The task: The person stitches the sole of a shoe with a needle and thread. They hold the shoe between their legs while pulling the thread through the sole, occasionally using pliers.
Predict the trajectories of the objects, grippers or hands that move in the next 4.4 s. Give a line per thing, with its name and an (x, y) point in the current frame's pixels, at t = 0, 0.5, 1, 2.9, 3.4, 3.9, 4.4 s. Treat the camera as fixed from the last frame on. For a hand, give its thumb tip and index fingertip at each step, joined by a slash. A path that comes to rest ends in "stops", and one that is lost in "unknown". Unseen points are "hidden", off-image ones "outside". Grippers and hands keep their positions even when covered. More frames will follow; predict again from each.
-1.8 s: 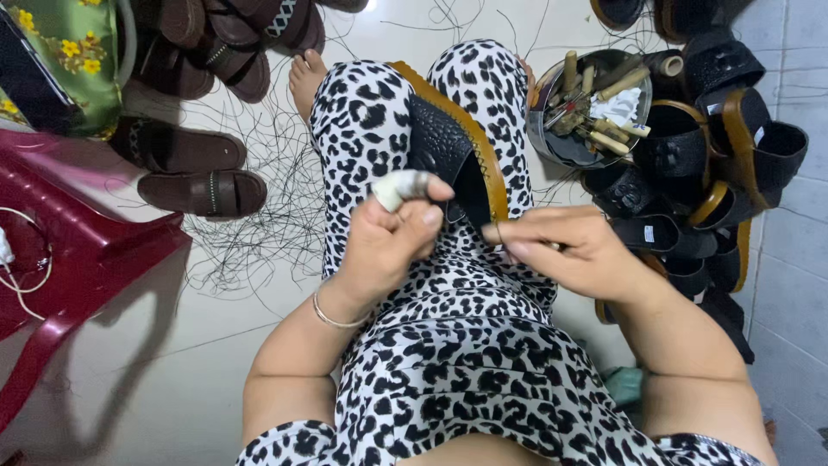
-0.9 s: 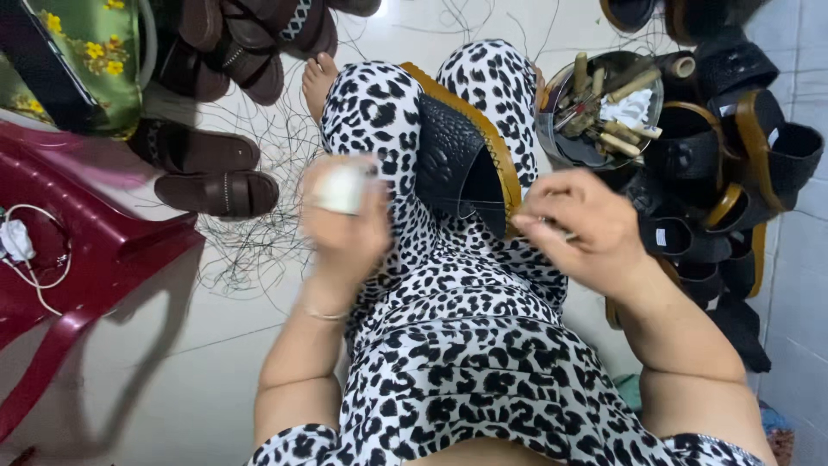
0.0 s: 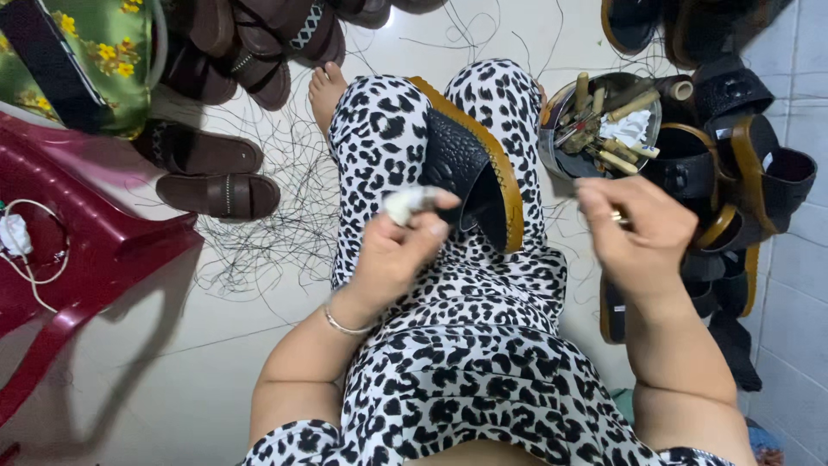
wooden-handled stitching awl: (617, 217) (550, 237) hidden hidden (567, 219) (532, 220) (534, 225)
black stitching thread: (479, 214) (483, 216) (483, 235) (450, 220) (487, 221) (493, 218) (494, 219)
left hand: (446, 224)/(454, 197) (462, 206)/(454, 204) (480, 240)/(475, 244) (266, 172)/(270, 193) (490, 229)/(461, 164) (504, 234)/(483, 201) (486, 222)/(497, 202)
right hand: (578, 191)/(575, 187) (517, 225)/(512, 216) (497, 235)/(494, 231) (562, 232)/(541, 186) (580, 236)/(531, 206) (534, 231)/(530, 206) (538, 231)/(531, 212)

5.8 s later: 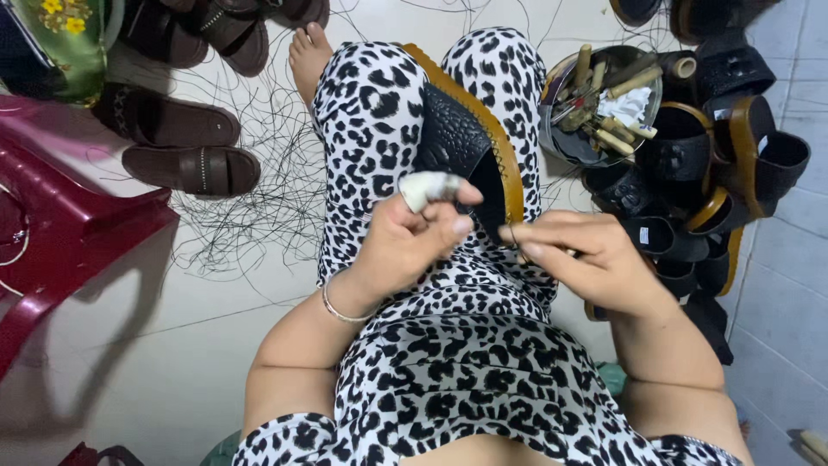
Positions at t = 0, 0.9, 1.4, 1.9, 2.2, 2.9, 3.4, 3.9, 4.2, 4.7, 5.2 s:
wooden-handled stitching awl: (564, 250) (552, 226) (573, 213) (596, 197) (555, 208) (549, 204) (538, 200) (561, 199) (630, 203) (665, 259) (720, 182)
black stitching thread: (510, 234) (460, 193) (466, 198) (453, 201) (456, 203) (478, 203) (495, 203) (533, 203) (555, 202) (555, 222) (519, 217)
left hand: (473, 221)/(480, 192) (356, 163)/(413, 138) (341, 140)/(381, 145) (272, 145)/(276, 166) (329, 133)/(302, 116) (524, 232)/(498, 145) (489, 211)/(484, 208) (496, 225)/(509, 198) (492, 200)/(489, 169) (459, 189)/(458, 161) (458, 222)/(463, 196)
right hand: (525, 250)/(499, 239) (538, 237)/(523, 207) (595, 146)/(579, 193) (580, 223)/(570, 158) (564, 230)/(529, 195) (569, 210)/(568, 198) (534, 219)/(533, 177) (568, 224)/(535, 193) (623, 228)/(602, 177) (633, 282)/(612, 270) (555, 229)/(535, 243)

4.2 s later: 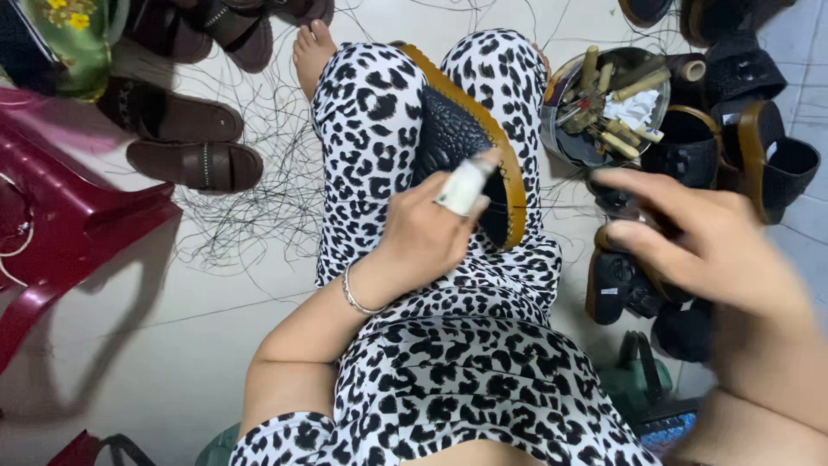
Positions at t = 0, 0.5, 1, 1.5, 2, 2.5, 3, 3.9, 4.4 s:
wooden-handled stitching awl: (626, 210) (657, 268) (717, 190) (773, 118) (566, 232) (581, 207) (623, 175) (569, 204) (528, 198)
black stitching thread: (550, 207) (547, 228) (511, 222) (463, 217) (354, 189) (462, 195) (322, 180) (427, 192) (493, 200)
left hand: (487, 204)/(484, 172) (452, 193)/(451, 164) (450, 225)/(456, 200) (443, 225)/(452, 221) (287, 147)/(325, 134) (337, 134)/(363, 135) (249, 154)/(269, 177) (524, 236)/(498, 143) (497, 213)/(477, 192)
right hand: (619, 235)/(599, 182) (624, 290)/(604, 277) (547, 234)/(528, 248) (767, 79)/(748, 90) (531, 236)/(516, 219) (593, 141)/(571, 188) (598, 194)/(603, 122) (609, 226)/(535, 190) (526, 213)/(519, 179)

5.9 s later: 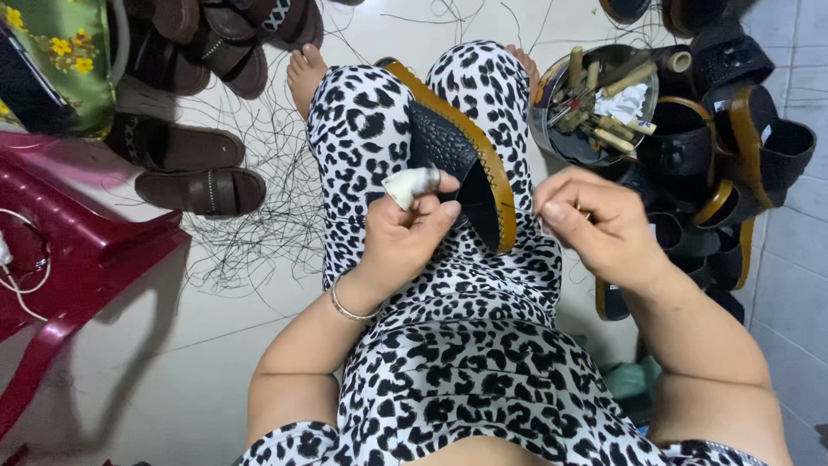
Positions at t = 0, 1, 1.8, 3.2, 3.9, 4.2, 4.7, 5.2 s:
wooden-handled stitching awl: (582, 215) (599, 119) (574, 201) (564, 225) (547, 226) (509, 219) (515, 220) (621, 238)
black stitching thread: (523, 216) (483, 227) (479, 205) (459, 220) (473, 222) (480, 223) (491, 225) (543, 223)
left hand: (455, 207)/(453, 184) (442, 250)/(460, 233) (446, 198)/(445, 173) (355, 190)/(306, 155) (503, 247)/(479, 169) (498, 248)/(472, 166) (493, 279)/(502, 256) (467, 216)/(474, 190)
right hand: (538, 218)/(541, 240) (603, 131)/(602, 106) (531, 195)/(516, 220) (555, 240)/(529, 207) (570, 239)/(516, 210) (508, 227)/(524, 212) (516, 222)/(527, 220) (608, 250)/(594, 217)

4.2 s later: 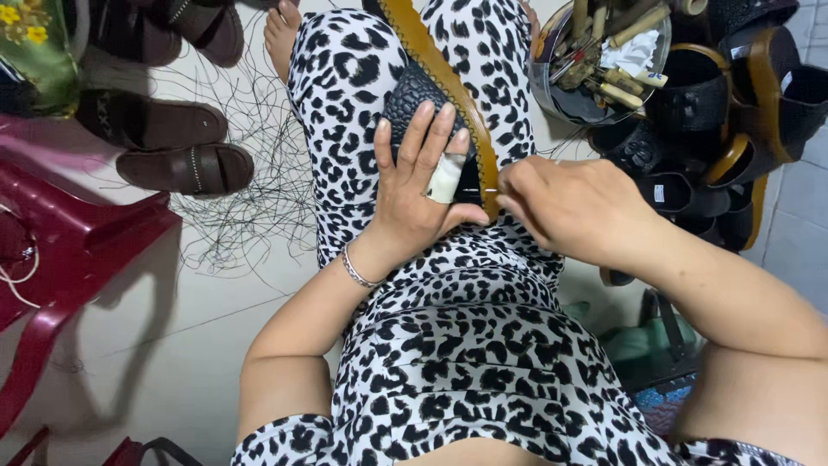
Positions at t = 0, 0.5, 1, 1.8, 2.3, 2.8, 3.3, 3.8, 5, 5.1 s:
black sandal with tan sole: (442, 104) (444, 121) stops
wooden-handled stitching awl: (505, 193) (511, 194) (629, 211) (507, 234) (596, 191) (686, 146) (778, 101) (573, 221) (549, 185) (550, 188)
black stitching thread: (472, 200) (484, 202) (542, 197) (471, 227) (471, 218) (451, 230) (444, 204) (414, 194) (440, 196) (460, 199)
left hand: (493, 225)/(461, 135) (487, 261)/(496, 235) (457, 192)/(463, 162) (468, 239)/(464, 198) (449, 232)/(434, 222) (411, 218)/(421, 241) (364, 201)/(390, 228) (174, 109)/(226, 111) (363, 154)/(320, 115) (448, 208)/(412, 133)
right hand: (504, 202)/(521, 185) (512, 197)/(524, 194) (614, 226)/(599, 188) (500, 227)/(475, 216) (479, 217)/(471, 208) (472, 215)/(473, 211) (748, 70)/(769, 46) (535, 211)/(519, 228) (554, 204)/(510, 180) (565, 209)/(511, 182)

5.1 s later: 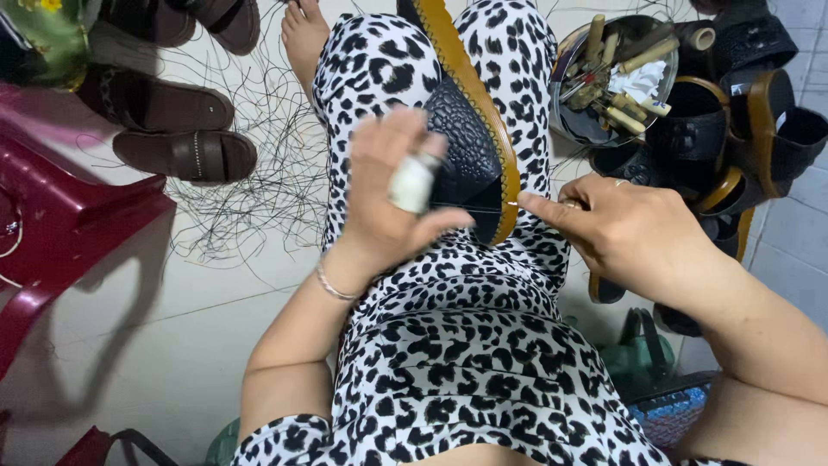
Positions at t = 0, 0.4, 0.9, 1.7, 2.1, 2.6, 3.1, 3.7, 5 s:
black sandal with tan sole: (467, 127) (466, 118) (465, 129) (469, 132) (464, 113) (468, 122) (452, 167) (452, 167) (433, 182)
wooden-handled stitching awl: (563, 205) (550, 201) (521, 202) (573, 207) (573, 192) (673, 303) hidden hidden hidden
black stitching thread: (481, 208) (484, 207) (487, 205) (500, 206) (532, 203) (574, 246) (558, 273) (479, 253) hidden
left hand: (469, 217)/(439, 140) (505, 233)/(487, 143) (477, 224)/(471, 220) (490, 215)/(490, 184) (532, 239)/(505, 152) (524, 232)/(504, 155) (462, 266)/(466, 263) (408, 255)/(364, 240) (468, 273)/(425, 279)
right hand: (575, 225)/(526, 195) (579, 228)/(526, 195) (518, 212)/(516, 192) (576, 231)/(540, 195) (575, 207)/(568, 156) (698, 285)/(653, 295) unknown

